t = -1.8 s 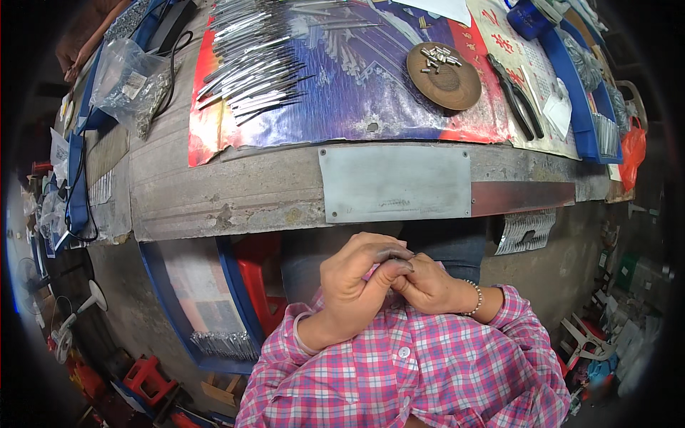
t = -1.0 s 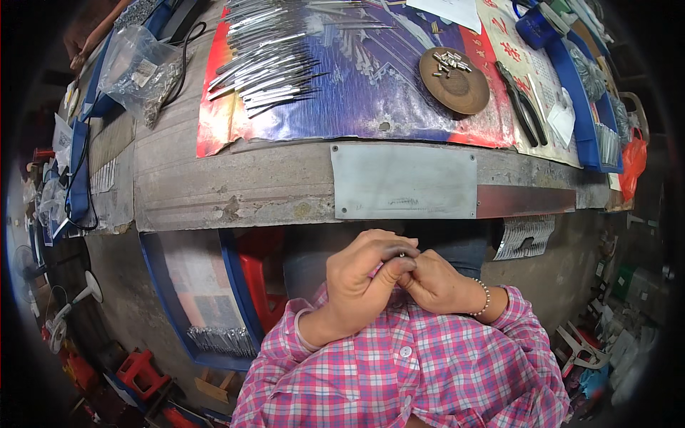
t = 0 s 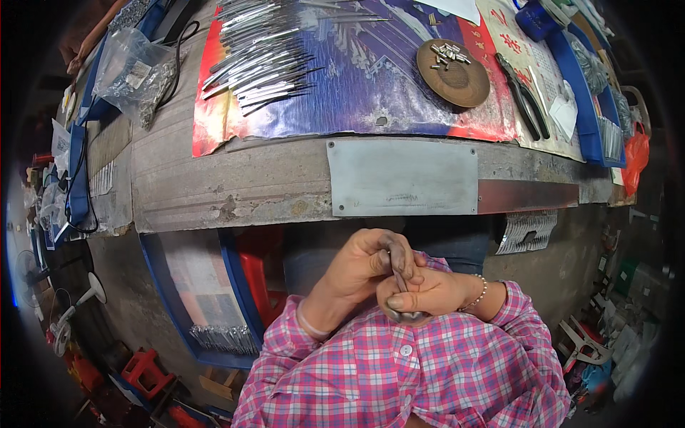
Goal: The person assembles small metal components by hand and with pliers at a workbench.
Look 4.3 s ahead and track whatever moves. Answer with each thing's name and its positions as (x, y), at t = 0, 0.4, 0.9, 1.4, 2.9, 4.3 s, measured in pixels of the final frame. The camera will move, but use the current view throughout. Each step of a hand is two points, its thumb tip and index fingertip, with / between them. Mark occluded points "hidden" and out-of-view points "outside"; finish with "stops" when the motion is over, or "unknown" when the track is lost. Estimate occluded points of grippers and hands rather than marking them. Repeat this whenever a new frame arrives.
black-handled pliers: (522, 95) (522, 95) (522, 95) (522, 95) (522, 95) (448, 261)
slim metal handle with pointed tip: (398, 277) (392, 253) (416, 257) (420, 263) (415, 268) (416, 246)
left hand: (380, 260)/(400, 268) (396, 254)/(404, 254) (415, 265)/(420, 283) (418, 264)/(423, 281) (415, 267)/(418, 278) (412, 255)/(424, 260)
right hand: (391, 302)/(402, 318) (420, 252)/(421, 236) (414, 261)/(416, 254) (436, 240)/(429, 239) (478, 198)/(476, 182) (448, 300)/(436, 287)

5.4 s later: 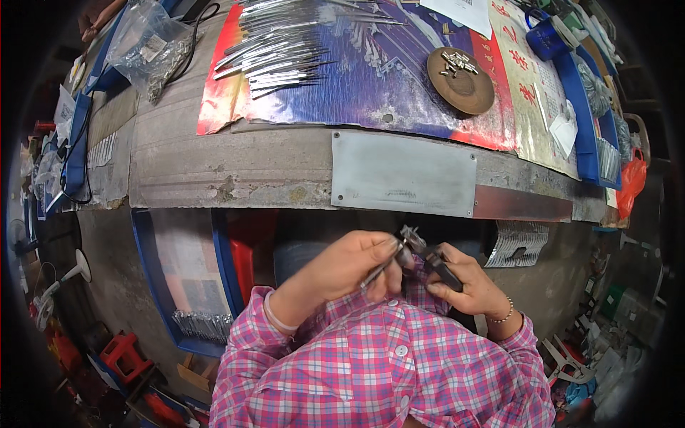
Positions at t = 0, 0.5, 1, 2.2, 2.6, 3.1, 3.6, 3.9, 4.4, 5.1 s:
black-handled pliers: (435, 260) (424, 251) (423, 271) (518, 116) stops
slim metal handle with pointed tip: (382, 266) (390, 236) (390, 260) (415, 242) (416, 252) (419, 257) (416, 257) (418, 260) (410, 256) (354, 256)
left hand: (399, 246)/(401, 263) (386, 246)/(375, 248) (389, 258)/(387, 282) (409, 254)/(424, 252) (415, 258)/(422, 267) (415, 264)/(421, 271) (413, 266)/(416, 272) (415, 268)/(419, 275) (406, 266)/(412, 273) (336, 263)/(346, 249)
right hand: (433, 289)/(433, 277) (425, 281)/(423, 264) (425, 297)/(423, 282) (498, 146)/(507, 134) (421, 243)/(419, 240) (435, 238)/(430, 236) (434, 237)/(429, 236) (430, 247)/(430, 243) (425, 240)/(421, 237) (386, 257)/(390, 251)

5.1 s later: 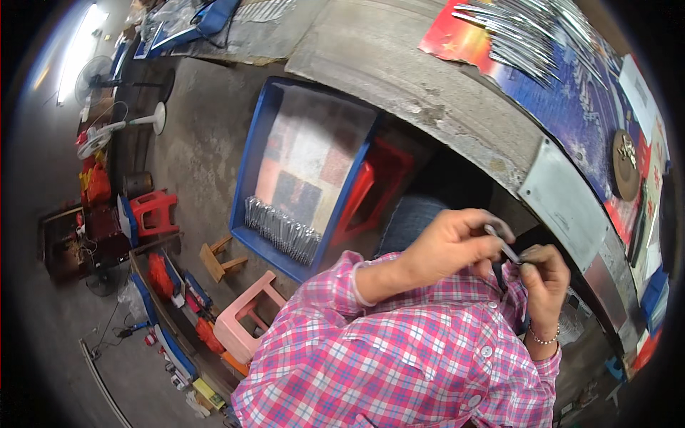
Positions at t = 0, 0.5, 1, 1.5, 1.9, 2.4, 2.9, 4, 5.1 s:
slim metal handle with pointed tip: (504, 246) (300, 229) hidden hidden hidden hidden hidden hidden hidden
slim metal handle with pointed tip: hidden hidden hidden hidden hidden hidden hidden (596, 69) (521, 241)
left hand: (496, 244)/(507, 237) (303, 234)/(297, 233) (361, 215)/(360, 207) (529, 256)/(531, 259) (545, 271)/(545, 274) (515, 275)/(520, 274) (587, 143)/(591, 136) (582, 74)/(585, 74) (515, 251)/(526, 242)
right hand: (524, 264)/(525, 261) (521, 253)/(524, 245) (595, 255)/(597, 253) (594, 227)/(598, 234) (599, 229)/(608, 230) (590, 247)/(597, 251) (600, 254)/(607, 258) (600, 251)/(606, 256) (616, 153)/(619, 146)

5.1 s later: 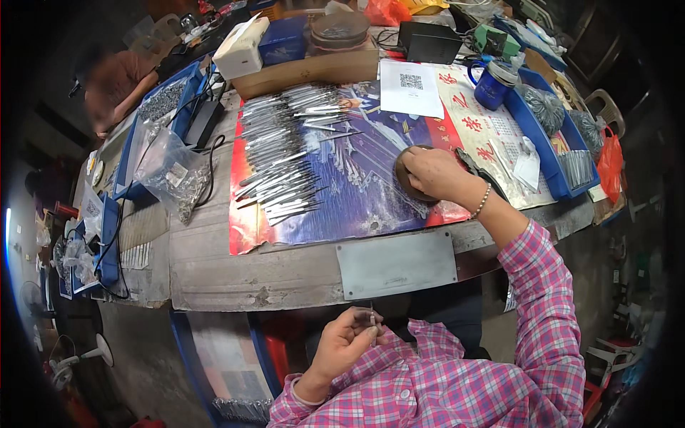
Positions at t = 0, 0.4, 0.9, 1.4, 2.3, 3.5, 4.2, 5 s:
slim metal handle with pointed tip: (372, 322) (395, 316) (416, 322) (410, 324) (401, 318) (406, 320) (401, 315) (401, 334)
small silver metal sleeve: hidden hidden (423, 276) (413, 290) hidden hidden hidden hidden
left hand: (373, 331)/(378, 318) (393, 323)/(400, 312) (416, 318)/(425, 312) (410, 318)/(421, 315) (411, 323)/(412, 319) (412, 327)/(406, 323) (408, 315)/(403, 312) (386, 316)/(396, 326)
right hand: (412, 173)/(411, 165) (431, 196)/(431, 191) (429, 271)/(422, 264) (421, 287)/(418, 275) (406, 311)/(407, 308) (407, 307)/(410, 307) (400, 338)/(396, 338) (402, 350)/(407, 364)

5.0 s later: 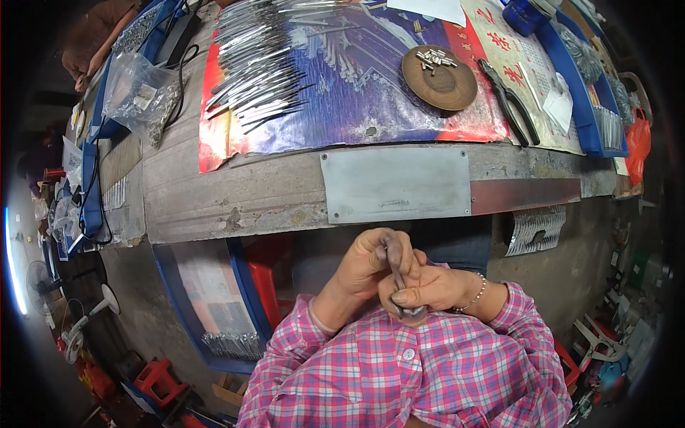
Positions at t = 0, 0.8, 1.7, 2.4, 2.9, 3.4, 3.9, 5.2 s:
slim metal handle with pointed tip: (397, 276) (389, 242) (390, 284) (386, 276) (405, 278) (410, 273) (409, 274) (411, 268)
left hand: (380, 252)/(392, 265) (393, 244)/(392, 243) (371, 265)/(385, 275) (362, 249)/(378, 262) (407, 268)/(419, 281) (408, 272)/(417, 290) (410, 276)/(413, 297) (410, 274)/(418, 287)
right hand: (396, 297)/(401, 314) (385, 269)/(385, 272) (393, 306)/(400, 319) (389, 290)/(391, 315) (417, 245)/(411, 241) (413, 259)/(418, 257) (414, 264)/(415, 262) (429, 237)/(425, 240)

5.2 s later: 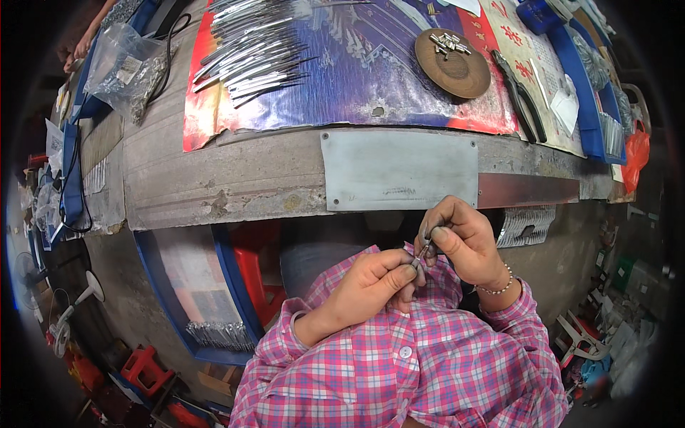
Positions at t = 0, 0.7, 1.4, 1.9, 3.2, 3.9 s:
black-handled pliers: (519, 94) (519, 94) (540, 112) (443, 245) (434, 243) (431, 258)
slim metal handle with pointed tip: (415, 262) (418, 267) (390, 232) (404, 235) (406, 236) (400, 254)
left hand: (414, 268)/(421, 281) (416, 274)/(423, 286) (387, 240)/(402, 233) (401, 242)/(414, 243) (411, 250)/(408, 266) (401, 255)/(401, 277)
right hand: (438, 231)/(432, 233) (437, 249)/(432, 244) (540, 127)/(528, 136) (445, 285)/(434, 271) (433, 275)/(429, 257) (431, 286)/(429, 270)

